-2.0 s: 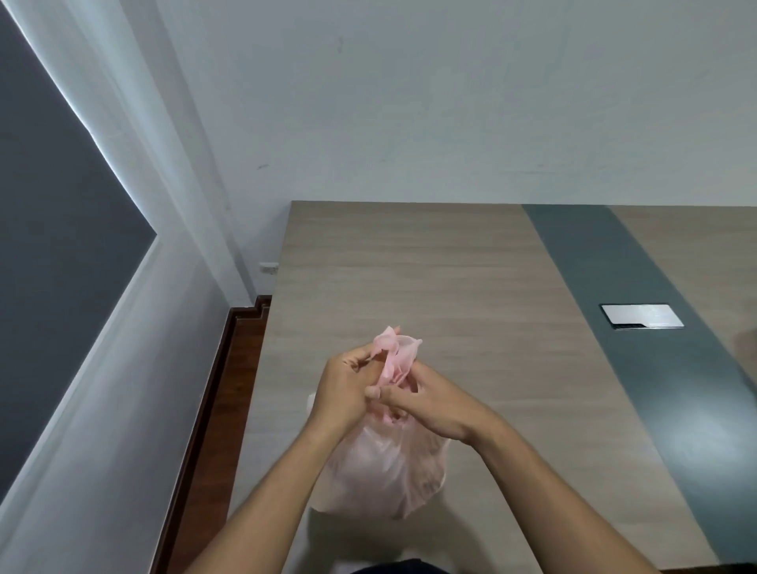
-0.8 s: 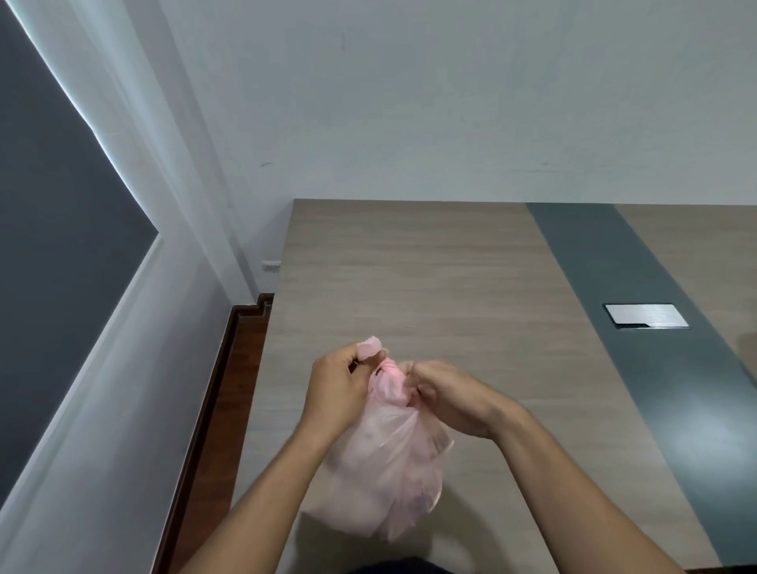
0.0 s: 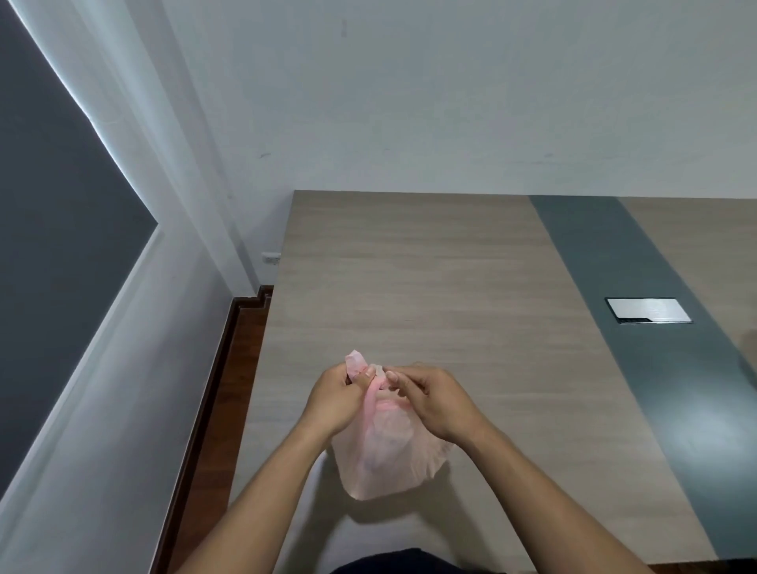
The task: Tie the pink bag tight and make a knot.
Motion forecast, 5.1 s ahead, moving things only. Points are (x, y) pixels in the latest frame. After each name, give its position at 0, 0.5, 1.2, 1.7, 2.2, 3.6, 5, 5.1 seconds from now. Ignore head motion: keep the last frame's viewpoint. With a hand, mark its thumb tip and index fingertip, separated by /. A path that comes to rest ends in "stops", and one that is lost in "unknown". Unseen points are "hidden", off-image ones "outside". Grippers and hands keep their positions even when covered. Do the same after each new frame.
pink plastic bag: (387, 441) (375, 396) (391, 431) (390, 422) (400, 454) (396, 445) (390, 469) (389, 463)
left hand: (369, 365)/(374, 386) (328, 368)/(327, 386) (358, 325)/(378, 340) (376, 356)/(387, 349) (396, 373)/(395, 364) (400, 393)/(391, 392) (362, 418)/(361, 420) (358, 423)/(358, 426)
right hand: (393, 374)/(380, 381) (431, 378)/(429, 401) (414, 338)/(392, 340) (408, 351)/(406, 340) (400, 377)/(391, 378) (399, 375)/(412, 375) (407, 413)/(411, 419) (416, 416)/(420, 424)

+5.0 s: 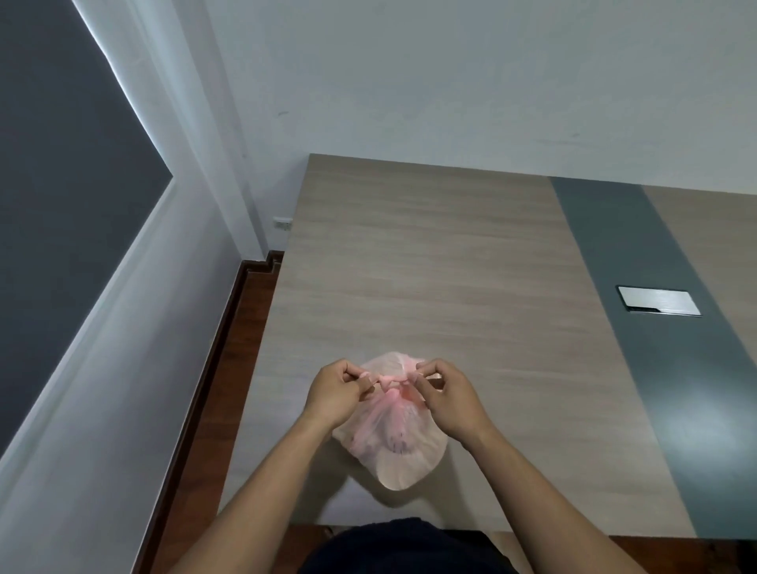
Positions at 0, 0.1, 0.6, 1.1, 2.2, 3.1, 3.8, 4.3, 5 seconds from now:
pink plastic bag: (393, 426) (392, 421) (399, 429) (402, 482) outside outside outside outside outside
left hand: (368, 377)/(368, 379) (364, 382)/(364, 385) (393, 415)/(389, 399) (404, 468)/(410, 463) outside outside outside outside outside
right hand: (413, 375)/(417, 381) (421, 379)/(424, 387) (432, 396)/(438, 405) (426, 469)/(421, 456) outside outside outside outside outside

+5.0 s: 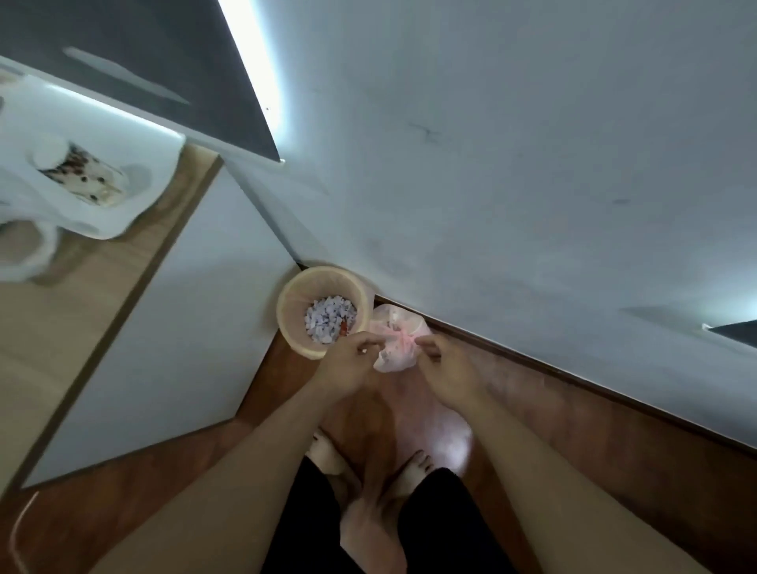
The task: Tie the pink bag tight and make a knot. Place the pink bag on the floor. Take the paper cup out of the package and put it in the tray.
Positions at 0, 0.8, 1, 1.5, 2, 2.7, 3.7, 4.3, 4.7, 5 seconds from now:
clear plastic cup sleeve: (24, 246) (24, 246) (24, 246) (24, 246) (24, 246) (24, 224) outside outside outside outside
left hand: (370, 352)/(381, 345) (206, 405)/(241, 389) (99, 442)/(140, 418) outside outside outside outside outside outside outside
right hand: (418, 354)/(416, 345) (348, 358)/(347, 332) (270, 375)/(272, 347) outside outside outside outside outside unknown

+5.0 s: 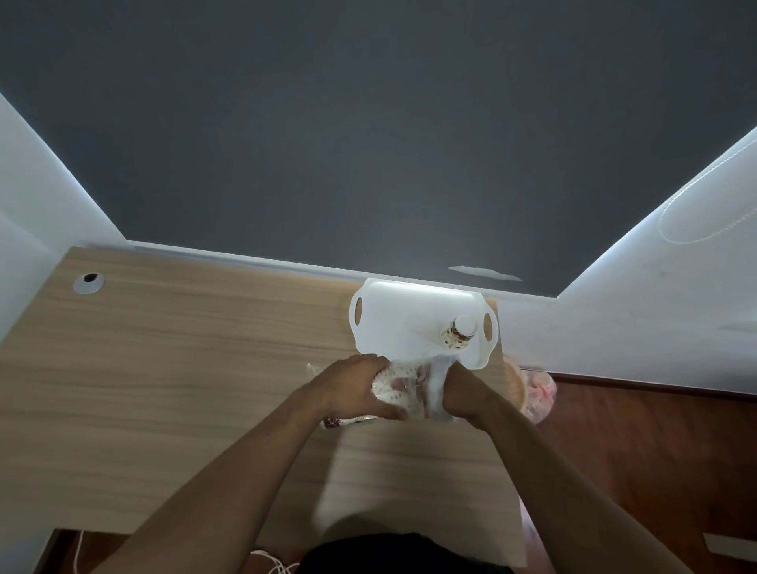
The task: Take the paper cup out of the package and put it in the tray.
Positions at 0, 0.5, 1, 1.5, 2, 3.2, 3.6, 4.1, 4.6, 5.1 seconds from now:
clear plastic cup sleeve: (400, 389) (381, 379) (354, 367) (375, 328) (420, 302) (397, 314) (429, 331) (441, 363) (435, 361) (423, 353)
stack of patterned paper cups: (395, 386) (408, 376) (453, 351) (439, 345) (453, 338) (467, 332) (478, 323) (478, 323) (478, 323) hidden
stack of patterned paper cups: (343, 418) (316, 404) (298, 402) (362, 395) (407, 380) (402, 380) (387, 373) (409, 367) (415, 365) (413, 356)
left hand: (407, 416)/(390, 385) (371, 398)/(360, 376) (345, 379)/(327, 364) (390, 351)/(383, 361) (436, 321)/(436, 330) (432, 364)/(419, 351) (421, 376)/(412, 337) (428, 386)/(435, 342) (435, 392)/(436, 340) (419, 400)/(409, 350)

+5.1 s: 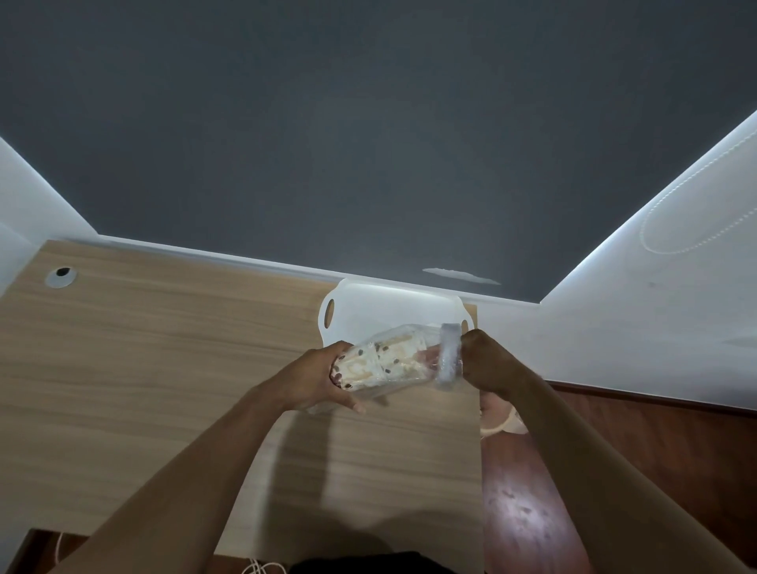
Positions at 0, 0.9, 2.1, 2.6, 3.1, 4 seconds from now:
clear plastic cup sleeve: (388, 360) (393, 349) (341, 295) (369, 293) (369, 305) (456, 335)
stack of patterned paper cups: (378, 362) (419, 343) (413, 327) (440, 333) (426, 334) (412, 330)
left hand: (364, 413)/(363, 358) (360, 364)/(340, 367) (375, 301)/(397, 310) (401, 313)/(414, 326) (391, 343)/(387, 355) (446, 382)/(431, 352)
right hand: (460, 364)/(451, 367) (453, 346)/(440, 348) (427, 347)/(438, 315) (419, 348)/(444, 319) (420, 335)/(431, 322) (464, 350)/(452, 366)

